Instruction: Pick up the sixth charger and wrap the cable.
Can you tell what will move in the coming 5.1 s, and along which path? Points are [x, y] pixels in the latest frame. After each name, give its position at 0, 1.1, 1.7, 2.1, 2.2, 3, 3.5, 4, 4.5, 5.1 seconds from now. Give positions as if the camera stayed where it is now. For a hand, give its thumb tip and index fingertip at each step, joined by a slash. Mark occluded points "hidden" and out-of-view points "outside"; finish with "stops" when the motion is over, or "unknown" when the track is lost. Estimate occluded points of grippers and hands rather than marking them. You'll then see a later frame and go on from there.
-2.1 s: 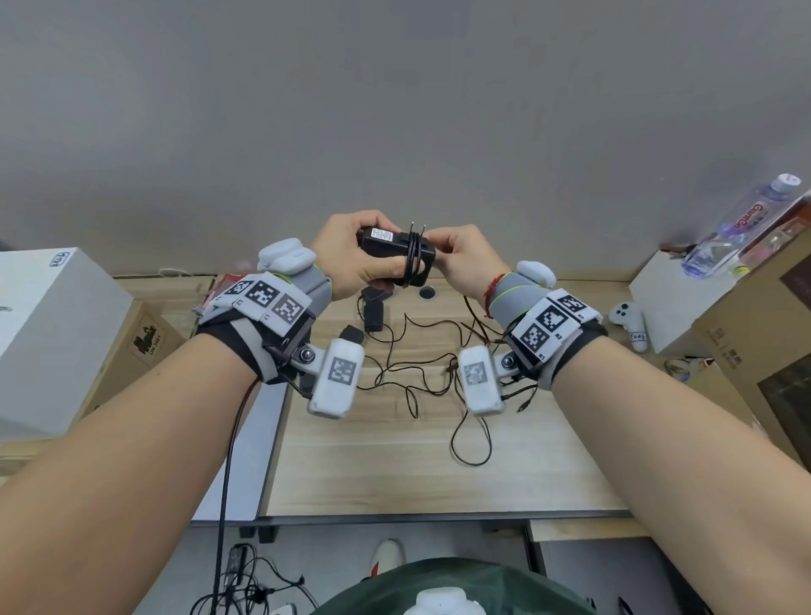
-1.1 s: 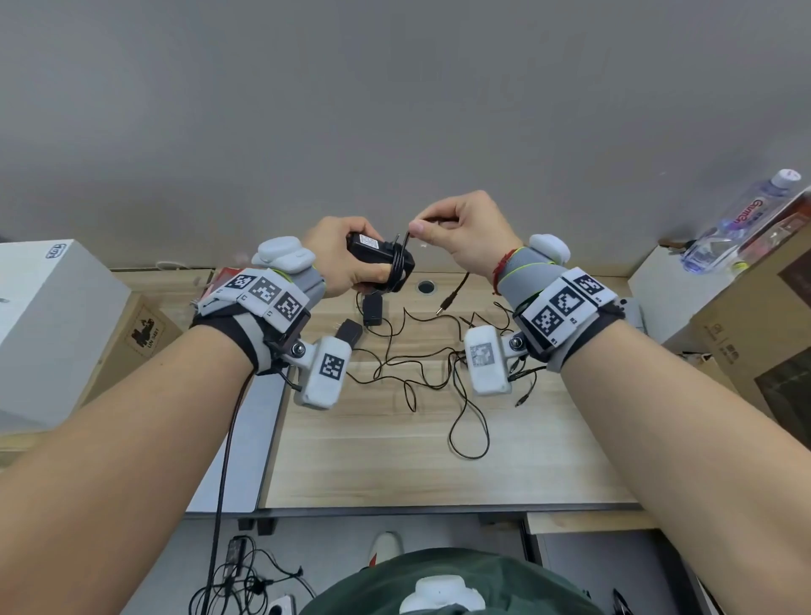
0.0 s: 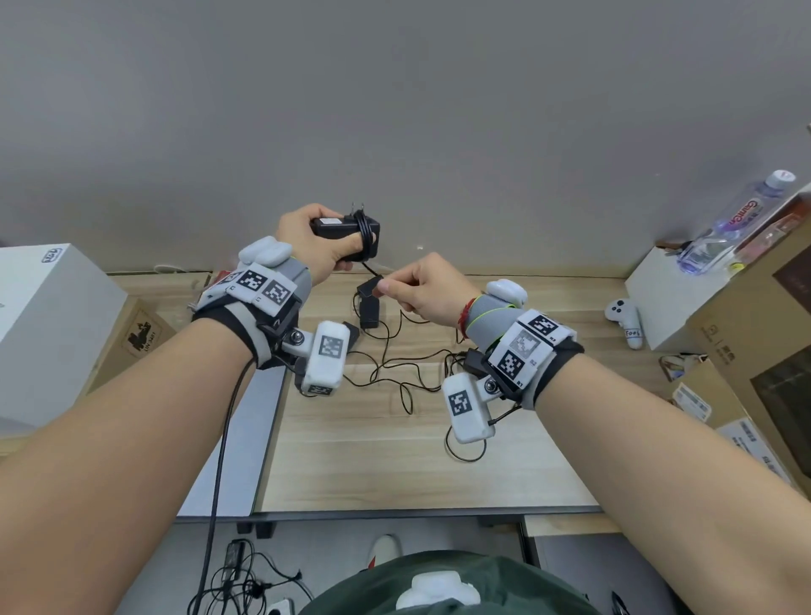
black charger with cable: [347, 233] [369, 248] [382, 239] [394, 238] [395, 237] [387, 245] [389, 251] [396, 273] [396, 272] [407, 279]
left hand: [371, 237]/[349, 228] [391, 257]/[370, 241] [386, 245]/[382, 225] [405, 255]/[388, 227] [405, 253]/[388, 226] [389, 222]/[386, 241] [396, 222]/[391, 248] [407, 253]/[398, 269] [407, 252]/[401, 264] [417, 296]/[409, 255]
right hand: [382, 280]/[379, 295] [393, 253]/[400, 240] [393, 254]/[408, 251] [411, 241]/[423, 242] [409, 239]/[423, 239] [413, 243]/[415, 232] [433, 227]/[435, 225] [422, 238]/[427, 238] [423, 255]/[413, 251] [416, 254]/[413, 287]

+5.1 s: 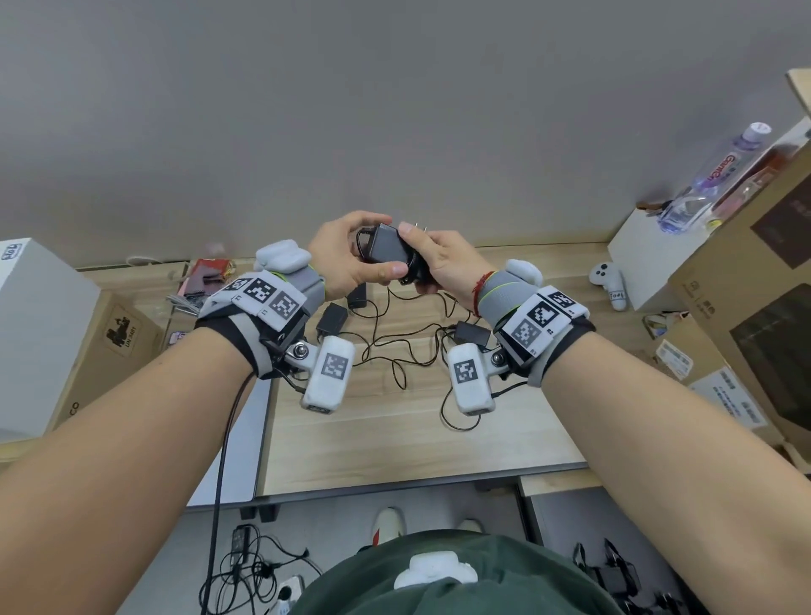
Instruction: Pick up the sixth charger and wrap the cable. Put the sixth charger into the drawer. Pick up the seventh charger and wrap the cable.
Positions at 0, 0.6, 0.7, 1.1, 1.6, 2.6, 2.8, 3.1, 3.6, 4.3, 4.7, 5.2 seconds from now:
black charger with cable: [393, 251] [460, 300] [481, 322] [542, 397] [628, 527] [652, 568] [653, 569] [659, 561] hidden hidden hidden hidden
left hand: [404, 268]/[393, 226] [459, 315]/[453, 291] [472, 326]/[470, 308] [522, 402]/[530, 384] [601, 534]/[605, 517] [582, 588]/[580, 572] [583, 589]/[582, 574] [598, 578]/[595, 564] [576, 498]/[573, 494] [393, 369]/[382, 362] [312, 360]/[293, 337] [316, 361]/[297, 340]
right hand: [400, 224]/[400, 260] [462, 300]/[467, 296] [485, 318]/[488, 309] [538, 395]/[547, 381] [624, 521]/[634, 510] [654, 572]/[670, 562] [658, 577]/[675, 568] [656, 561]/[667, 552] [596, 474]/[588, 478] [438, 346]/[433, 351] [367, 330]/[364, 334] [370, 328]/[365, 330]

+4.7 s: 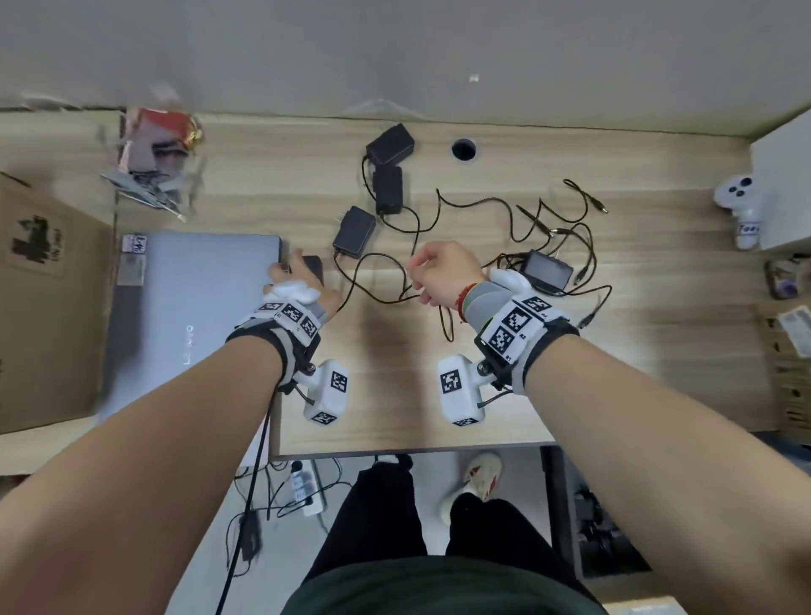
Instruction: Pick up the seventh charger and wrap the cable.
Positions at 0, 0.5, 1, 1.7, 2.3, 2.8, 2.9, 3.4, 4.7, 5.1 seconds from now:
black charger with cable: [310, 268] [321, 275] [386, 165] [616, 74] [601, 107] [606, 110] [611, 93] [565, 91] [617, 12] [587, 79]
left hand: [331, 295]/[302, 258] [336, 294]/[307, 261] [419, 191]/[352, 135] outside/[576, 58] [684, 80]/[586, 47] [732, 51]/[659, 76] [715, 60]/[658, 63] [637, 88]/[604, 36] [683, 27]/outside [602, 106]/[560, 60]
right hand: [416, 270]/[410, 275] [421, 267]/[412, 270] [404, 249]/[401, 249] [544, 167]/[533, 206] [658, 136]/[659, 140] [651, 121]/[621, 144] [649, 119]/[629, 146] [650, 124]/[645, 151] [596, 108]/[570, 164] [640, 90]/[639, 132]

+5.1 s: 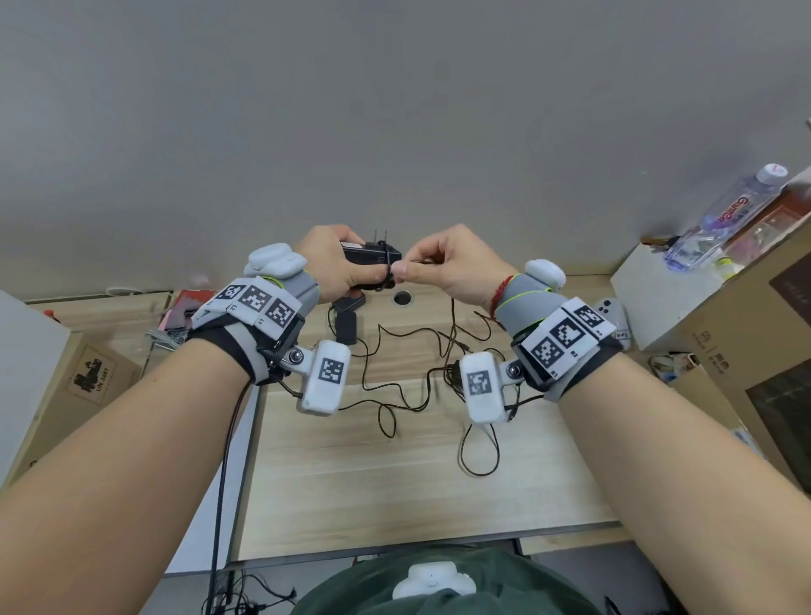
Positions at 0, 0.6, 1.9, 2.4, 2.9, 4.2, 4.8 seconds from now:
black charger with cable: [373, 262] [404, 272] [395, 262] [399, 237] [371, 243] [355, 211] [379, 257]
left hand: [392, 271]/[369, 255] [414, 279]/[397, 264] [400, 274]/[390, 255] [423, 246]/[406, 229] [382, 250]/[368, 230] [370, 216]/[349, 207] [399, 260]/[373, 244]
right hand: [391, 265]/[400, 281] [419, 226]/[426, 242] [422, 221]/[423, 228] [406, 254]/[400, 271] [394, 263]/[394, 276] [393, 279]/[384, 291] [402, 234]/[390, 230]

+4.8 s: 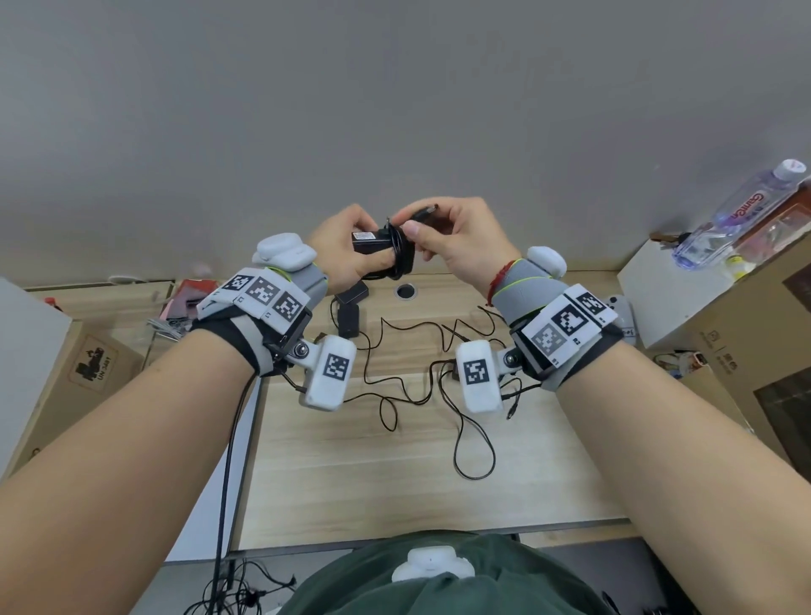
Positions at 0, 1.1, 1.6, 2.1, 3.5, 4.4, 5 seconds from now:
black charger with cable: [384, 250] [391, 239] [391, 234] [394, 239] [403, 275] [402, 334] [477, 403]
left hand: [404, 253]/[377, 236] [393, 228]/[386, 217] [389, 221]/[391, 222] [387, 220]/[396, 232] [438, 302]/[410, 283] [408, 311]/[405, 320] [479, 424]/[478, 378]
right hand: [407, 227]/[395, 222] [396, 240]/[417, 236] [398, 237]/[410, 209] [419, 222]/[408, 213] [417, 224]/[430, 226] [431, 307]/[410, 319] [476, 389]/[476, 383]

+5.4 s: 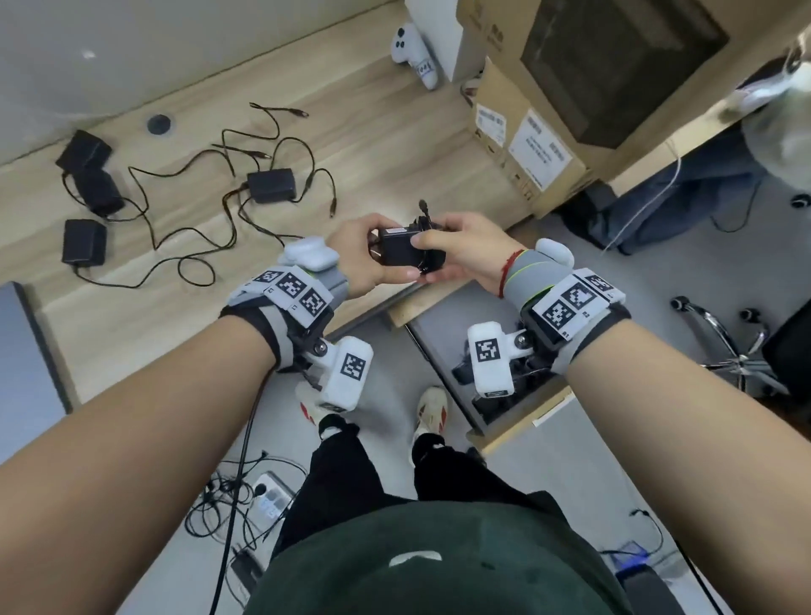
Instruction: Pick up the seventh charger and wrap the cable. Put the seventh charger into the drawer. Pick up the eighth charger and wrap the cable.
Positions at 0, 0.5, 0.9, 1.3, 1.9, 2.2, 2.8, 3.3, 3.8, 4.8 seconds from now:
black charger with cable: [405, 246] [485, 334] [460, 339] [453, 342] [457, 343] [457, 339] hidden hidden hidden hidden
black charger with cable: [84, 241] [84, 241] [84, 241] [84, 241] [84, 241] [84, 241] [84, 241] [71, 234] [83, 233] outside
left hand: [418, 277]/[403, 235] [467, 365]/[459, 338] [449, 366]/[441, 354] [447, 363]/[441, 352] [446, 354]/[444, 350] [439, 334]/[443, 332] [248, 251]/[244, 248] [86, 247]/[39, 231] [86, 240]/[53, 231] outside
right hand: [411, 243]/[410, 241] [481, 334]/[492, 323] [462, 337]/[476, 325] [453, 340]/[462, 327] [460, 340]/[467, 330] [458, 320]/[455, 322] [283, 219]/[284, 222] [132, 234]/[138, 243] [121, 243]/[122, 244] outside

